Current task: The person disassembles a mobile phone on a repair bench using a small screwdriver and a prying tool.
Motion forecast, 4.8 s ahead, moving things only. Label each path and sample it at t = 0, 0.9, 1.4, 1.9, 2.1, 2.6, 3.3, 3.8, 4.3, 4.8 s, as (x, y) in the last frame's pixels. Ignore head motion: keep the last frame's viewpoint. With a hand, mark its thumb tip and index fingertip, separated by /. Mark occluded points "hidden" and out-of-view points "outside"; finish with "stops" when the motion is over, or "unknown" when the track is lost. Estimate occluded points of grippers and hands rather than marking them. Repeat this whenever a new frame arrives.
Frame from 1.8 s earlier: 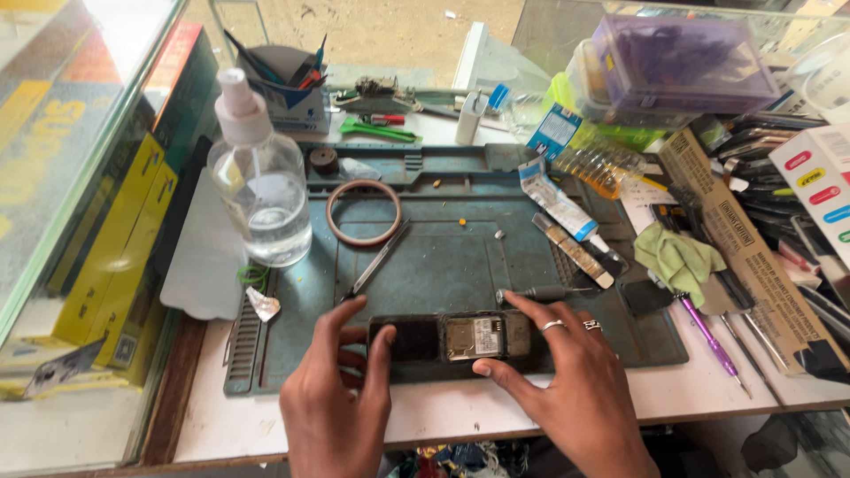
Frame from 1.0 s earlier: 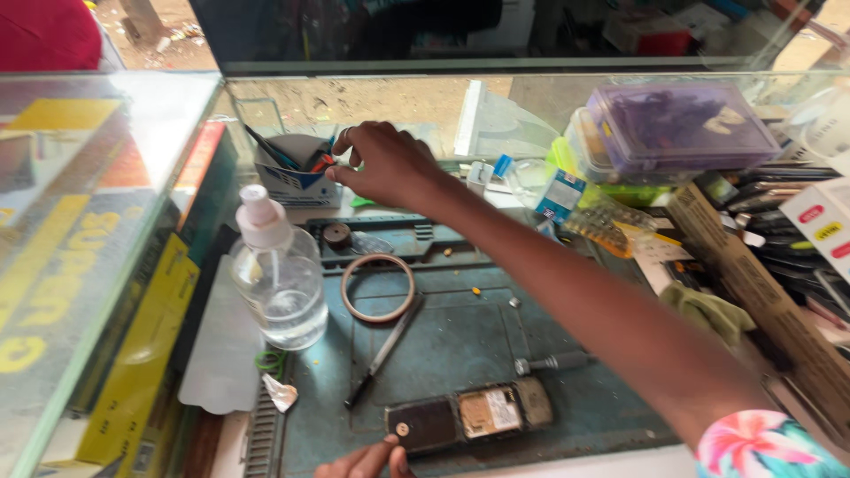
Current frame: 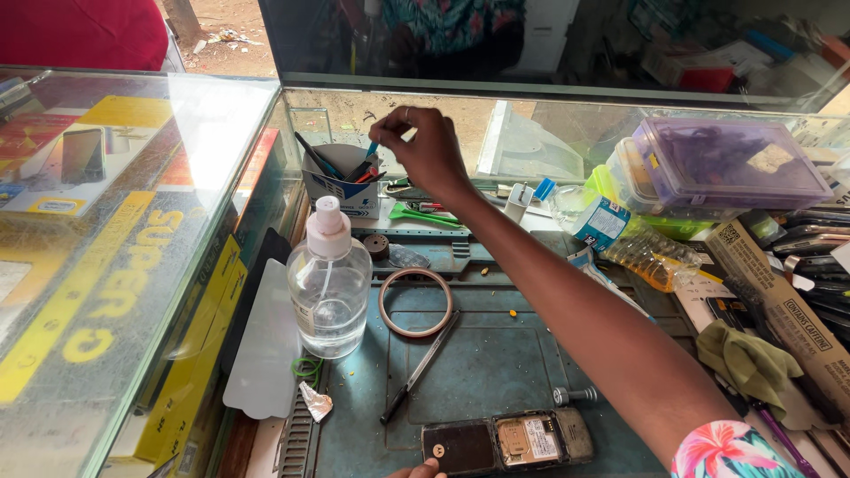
blue precision screwdriver: hidden hidden hidden (358, 151) (354, 143) (499, 289) (596, 394) (623, 365) (592, 375) (583, 373)
black mobile phone with open back: (506, 442) hidden hidden (499, 428) (500, 426) (518, 433) (569, 477) (519, 430) (502, 426) (507, 426)
right hand: (375, 136)/(377, 135) (339, 138)/(308, 121) (337, 149)/(322, 134) (350, 130)/(343, 100) (348, 112)/(342, 76) (551, 201)/(563, 186) (602, 420)/(596, 374) (583, 384)/(651, 311) (559, 387)/(607, 337) (550, 387)/(593, 336)

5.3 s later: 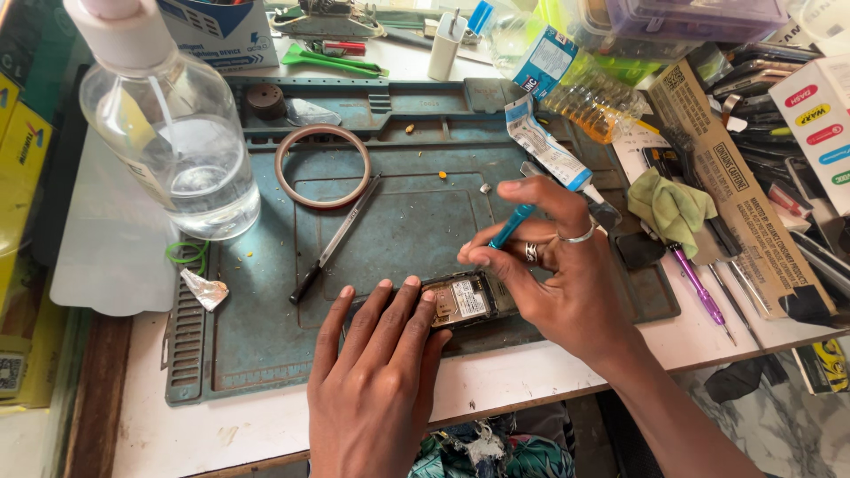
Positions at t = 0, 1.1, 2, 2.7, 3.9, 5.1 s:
left hand: (440, 336)/(425, 294) (439, 334)/(426, 296) (518, 273)/(500, 145) (498, 227)/(519, 198) (511, 230)/(488, 223) (511, 248)/(501, 217)
right hand: (481, 254)/(509, 186) (493, 254)/(522, 217) (497, 264)/(515, 216) (490, 266)/(502, 204) (488, 271)/(500, 195) (495, 278)/(514, 201)

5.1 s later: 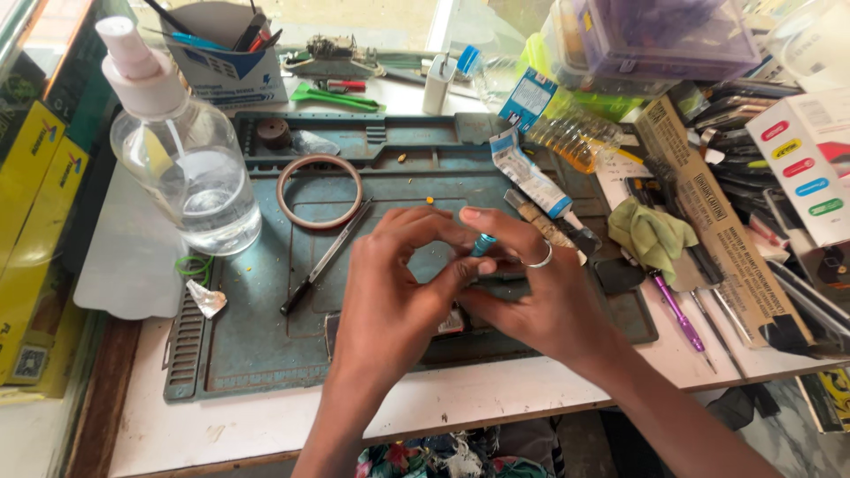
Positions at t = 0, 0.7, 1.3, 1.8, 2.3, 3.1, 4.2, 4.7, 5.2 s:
blue precision screwdriver: (482, 246) (481, 258) (491, 256) (501, 256) (494, 262) (496, 244) (483, 270) (482, 263) (506, 256)
left hand: (477, 265)/(468, 236) (410, 345)/(388, 293) (423, 354)/(387, 269) (423, 355)/(382, 271) (421, 355)/(382, 265) (419, 354)/(380, 266) (419, 355)/(381, 266) (420, 356)/(378, 270) (444, 309)/(445, 270)
right hand: (469, 294)/(479, 222) (461, 281)/(477, 222) (478, 272)/(489, 224) (482, 272)/(501, 227) (478, 277)/(497, 235) (472, 267)/(498, 193) (461, 290)/(492, 237) (466, 288)/(483, 225) (499, 278)/(523, 215)

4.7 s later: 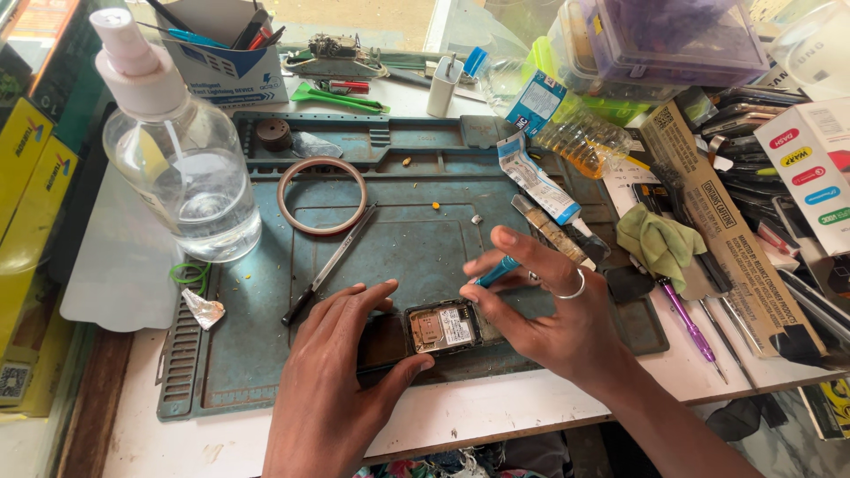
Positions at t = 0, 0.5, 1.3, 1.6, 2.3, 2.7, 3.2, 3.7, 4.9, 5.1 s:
blue precision screwdriver: (495, 272) (520, 266) (562, 247) (591, 251) (561, 321) (542, 345) (512, 343) (513, 320) (507, 335) (507, 324)
black mobile phone with open back: (418, 332) (435, 330) (431, 328) (435, 327) (431, 327) (435, 326) (432, 321) (426, 324) stops
left hand: (429, 366)/(387, 278) (455, 319)/(456, 278) (462, 319)/(453, 303) (466, 319)/(457, 297) (433, 381)/(439, 301) (438, 378)/(436, 302) (438, 364)/(432, 299) (437, 368)/(434, 305) (478, 349)/(513, 279) (479, 344)/(493, 330)
right hand: (477, 298)/(498, 234) (512, 287)/(540, 225) (537, 261)/(589, 212) (555, 270)/(621, 217) (536, 329)/(611, 271) (528, 356)/(594, 319) (486, 343)/(527, 337) (500, 322)/(533, 303) (484, 357)/(525, 328) (489, 341)/(530, 308)

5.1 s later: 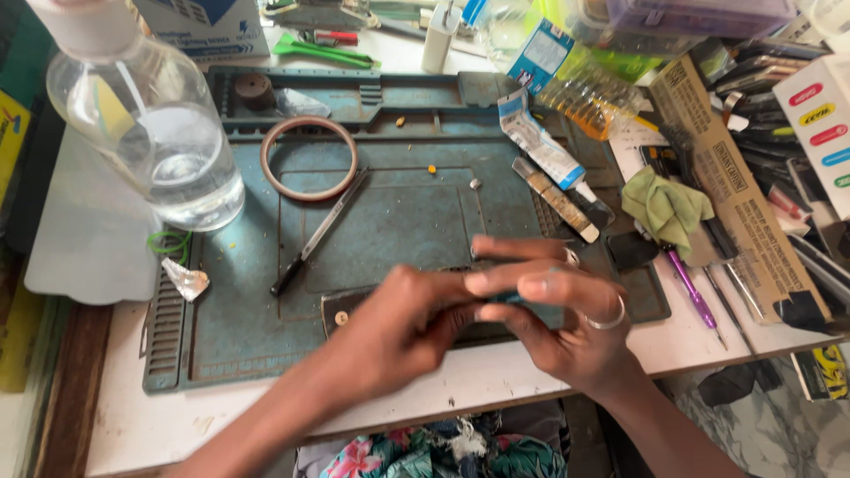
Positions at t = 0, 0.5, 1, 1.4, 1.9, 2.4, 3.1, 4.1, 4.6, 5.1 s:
blue precision screwdriver: (505, 299) (503, 300) (502, 299) (512, 303) (522, 288) (517, 296) (508, 299) (529, 297) (538, 283) (514, 300)
left hand: (474, 319)/(490, 305) (464, 312)/(471, 311) (462, 312)/(472, 310) (480, 313)/(491, 304) (489, 303)/(499, 281) (488, 312)/(502, 294) (510, 321)/(493, 301) (509, 323)/(504, 308) (519, 314)/(522, 244) (434, 221)/(430, 193)
right hand: (485, 317)/(530, 282) (495, 306)/(529, 291) (497, 305)/(527, 294) (508, 319)/(539, 291) (506, 305)/(546, 268) (494, 316)/(536, 277) (498, 320)/(528, 274) (524, 321)/(547, 302) (532, 287)/(553, 236) (510, 317)/(532, 269)

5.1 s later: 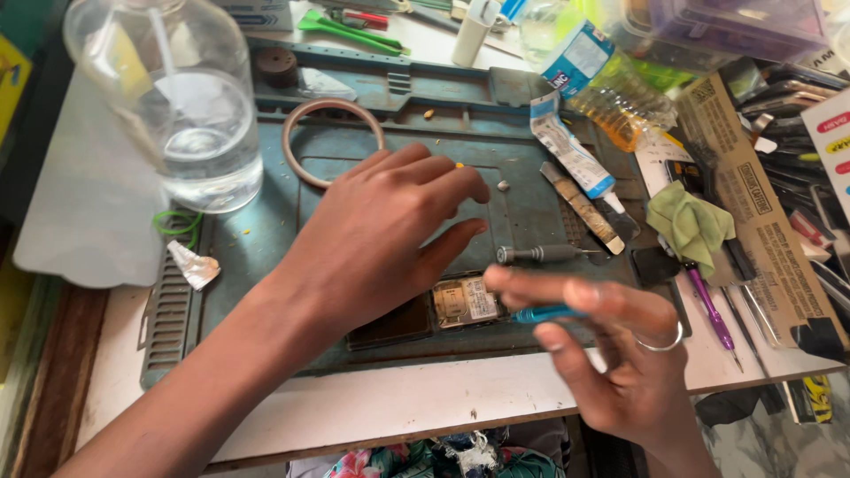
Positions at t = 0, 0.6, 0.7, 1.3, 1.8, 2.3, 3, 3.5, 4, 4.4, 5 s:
blue precision screwdriver: (551, 313) (562, 308) (555, 309) (578, 313) (558, 333) (574, 378) (557, 399) (581, 354) (548, 400) (608, 366) (635, 312)
left hand: (469, 226)/(467, 197) (480, 270)/(467, 256) (480, 274)/(466, 259) (470, 303)/(461, 288) (468, 340)/(483, 311) (471, 331)/(483, 313) (468, 335)/(479, 314) (465, 338)/(477, 312) (467, 335)/(482, 287) (466, 283)/(462, 265) (454, 340)/(459, 246)
right hand: (541, 331)/(577, 284) (533, 319)/(597, 269) (539, 317)/(594, 276) (548, 323)/(616, 276) (533, 338)/(598, 316) (532, 355)/(585, 368) (537, 380)/(593, 402) (546, 346)/(614, 352) (524, 379)/(572, 409) (575, 350)/(657, 359) (625, 304)/(710, 283)

